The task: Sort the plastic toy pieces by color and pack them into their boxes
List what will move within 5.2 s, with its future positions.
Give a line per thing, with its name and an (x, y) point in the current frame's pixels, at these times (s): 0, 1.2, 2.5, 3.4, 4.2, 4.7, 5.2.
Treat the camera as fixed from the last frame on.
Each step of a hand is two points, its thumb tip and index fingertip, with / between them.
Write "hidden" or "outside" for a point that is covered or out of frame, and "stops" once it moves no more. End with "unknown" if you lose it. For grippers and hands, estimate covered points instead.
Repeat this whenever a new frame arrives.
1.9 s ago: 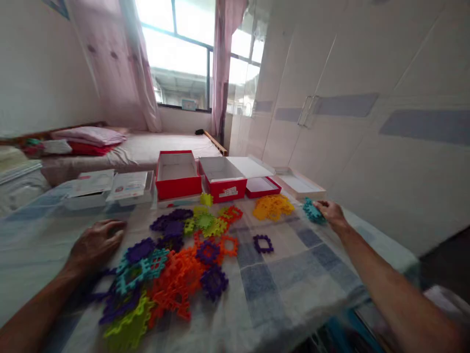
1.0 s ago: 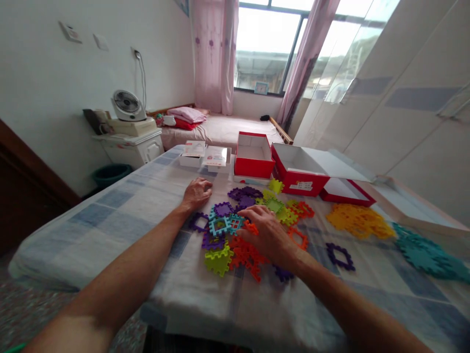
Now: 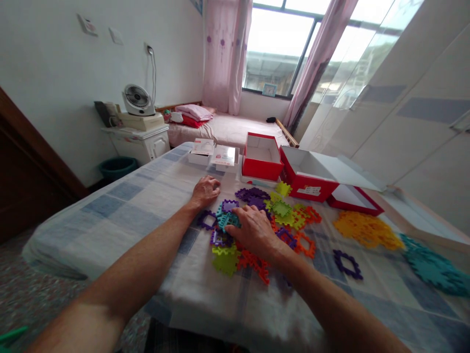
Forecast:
bunch of teal toy pieces: (229, 222) (230, 207) (226, 202) (233, 203) (355, 222) outside (458, 269)
right hand: (227, 227)/(233, 218) (237, 209)/(239, 213) (224, 200)/(229, 202) (234, 205)/(236, 205) (330, 223)/(328, 203) (456, 257)/outside unknown

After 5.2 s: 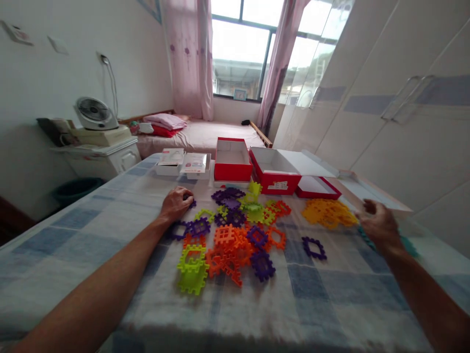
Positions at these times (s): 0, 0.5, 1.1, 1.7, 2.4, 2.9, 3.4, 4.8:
bunch of lime green toy pieces: (253, 211) (252, 207) (271, 210) (271, 221) (272, 219) (271, 203) hidden (457, 292)
left hand: (191, 198)/(193, 197) (194, 198)/(196, 199) (194, 198)/(196, 199) (202, 200)/(203, 202) stops

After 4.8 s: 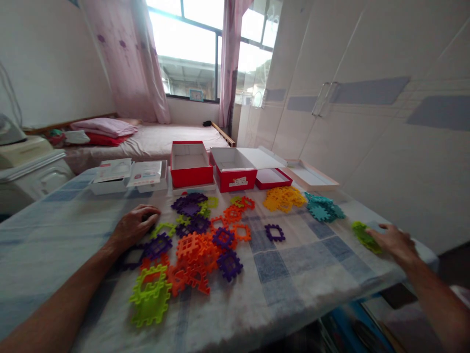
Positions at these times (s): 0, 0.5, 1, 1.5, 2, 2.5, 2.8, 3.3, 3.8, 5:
bunch of lime green toy pieces: (366, 237) (343, 239) stops
bunch of lime green toy pieces: (238, 202) (238, 202) (237, 201) (210, 205) (204, 207) (200, 212) (196, 211) (209, 190) (206, 208) (351, 234)
left hand: (158, 216)/(160, 216) (158, 216)/(161, 216) (158, 215)/(162, 216) (182, 223)/(191, 211) (179, 219)/(184, 211) (181, 220)/(185, 211) (181, 220)/(182, 207) (174, 208)/(171, 204) (170, 209)/(173, 211) (150, 211)/(152, 207)
right hand: (364, 226)/(370, 225) (247, 205)/(243, 196) (236, 205)/(237, 195) (211, 209)/(211, 196) (196, 209)/(206, 201) (188, 207)/(192, 200) (191, 207)/(193, 195) (209, 191)/(208, 182) (207, 212)/(205, 202) (365, 229)/(373, 221)

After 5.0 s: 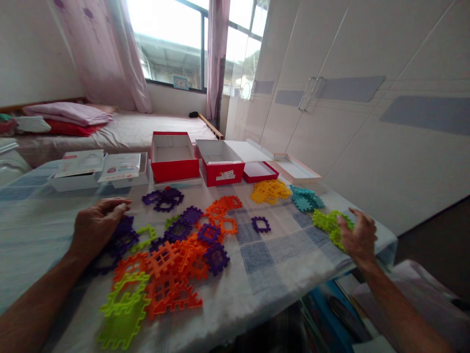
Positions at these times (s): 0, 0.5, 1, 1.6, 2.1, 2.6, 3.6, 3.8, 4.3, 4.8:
bunch of lime green toy pieces: (330, 222) (316, 217) stops
lime green toy tile: (173, 223) (173, 223) (176, 221) (179, 219) (183, 224) (197, 203) (160, 215) (122, 288) (117, 324) (121, 310)
stack of lime green square pieces: (125, 311) (125, 311) (125, 311) (125, 311) (125, 311) (125, 311) (125, 311) (125, 311) (120, 341) (124, 325)
left hand: (127, 207)/(130, 203) (131, 207)/(137, 205) (131, 208)/(141, 207) (126, 207)/(136, 205) stops
right hand: (342, 217)/(349, 209) (325, 206)/(333, 197) (182, 222)/(171, 219) (185, 220)/(179, 215) (183, 221)/(184, 216) (192, 196)/(192, 199) (164, 210)/(165, 212) (132, 276)/(132, 278) (125, 349)/(118, 328) (130, 332)/(128, 312)

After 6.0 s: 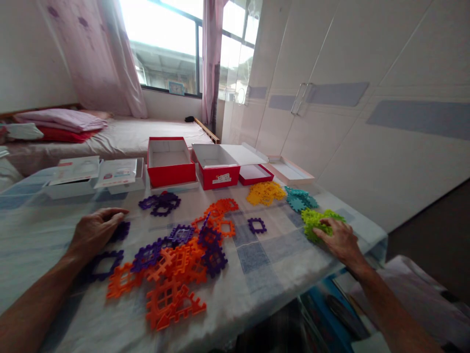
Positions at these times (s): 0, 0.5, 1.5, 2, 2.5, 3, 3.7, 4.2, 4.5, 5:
small purple toy piece: (120, 231) (120, 231) (120, 231) (120, 231) (138, 224) (162, 213) hidden hidden hidden hidden
purple square frame piece: (104, 266) (104, 266) (104, 266) (104, 266) (131, 241) hidden hidden hidden hidden (140, 230)
cluster of purple toy pieces: (160, 203) (160, 203) (161, 203) (145, 207) stops
purple lattice piece: (148, 257) (148, 257) (148, 257) (148, 257) (148, 257) (160, 244) (155, 222) (160, 211) hidden hidden
purple toy tile: (206, 231) (206, 231) (206, 231) (206, 231) (206, 231) (206, 231) (187, 207) (179, 210) hidden hidden
purple patterned square piece: (181, 234) (181, 234) (181, 234) (181, 234) (181, 234) (181, 234) (181, 234) (179, 235) (170, 231) (153, 211)
bunch of purple square pieces: (214, 260) (214, 260) (214, 260) (214, 260) (214, 260) (214, 260) (214, 260) (209, 255) (214, 250) (219, 234)
left hand: (123, 215)/(127, 215) (128, 213)/(133, 213) (168, 211)/(170, 198) (131, 227)/(129, 209) (126, 252)/(136, 236) (165, 254)/(166, 240) (157, 221)/(159, 215) (160, 246)/(185, 236) (160, 239)/(170, 233) (134, 212)/(131, 196)
right hand: (315, 228)/(319, 224) (293, 221)/(294, 207) (237, 210)/(233, 201) (239, 209)/(235, 201) (238, 210)/(235, 203) (230, 217)/(224, 205) (191, 202)/(189, 201) (217, 267)/(192, 233) (219, 258)/(201, 240) (220, 231)/(214, 222)

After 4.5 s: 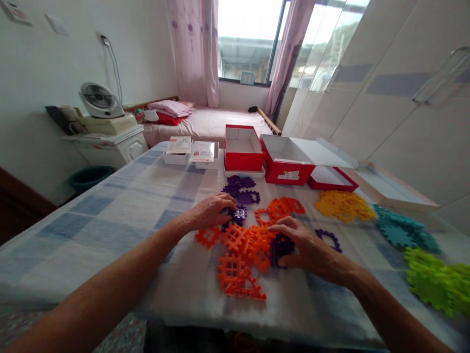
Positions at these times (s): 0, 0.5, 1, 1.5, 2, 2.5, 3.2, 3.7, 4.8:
purple square frame piece: (328, 240) (328, 240) (328, 240) (328, 240) (329, 240) (322, 243) (239, 189) stops
purple patterned square piece: (237, 213) (227, 190) hidden hidden hidden hidden hidden hidden hidden
bunch of purple square pieces: (281, 249) (295, 236) (247, 196) (238, 196) stops
purple grid square piece: (231, 223) (231, 223) (232, 221) (233, 218) (220, 192) (225, 190) stops
pile of orange toy pieces: (247, 250) (247, 250) (247, 250) (247, 250) (247, 250) (247, 250) (255, 246) (273, 242) (288, 220)
left hand: (230, 216)/(237, 214) (214, 188)/(214, 173) (227, 228)/(239, 216) (230, 220)/(232, 216) (219, 190)/(217, 183) (207, 244)/(211, 225) (214, 278)/(227, 223) (254, 283)/(260, 228) (285, 279)/(298, 236)
right hand: (283, 259)/(267, 233) (290, 232)/(283, 220) (256, 202)/(258, 191) (282, 198)/(280, 190) (323, 245)/(322, 229) (315, 244)/(316, 237) (268, 186)/(270, 175) (298, 208)/(297, 201) (309, 203)/(301, 200)

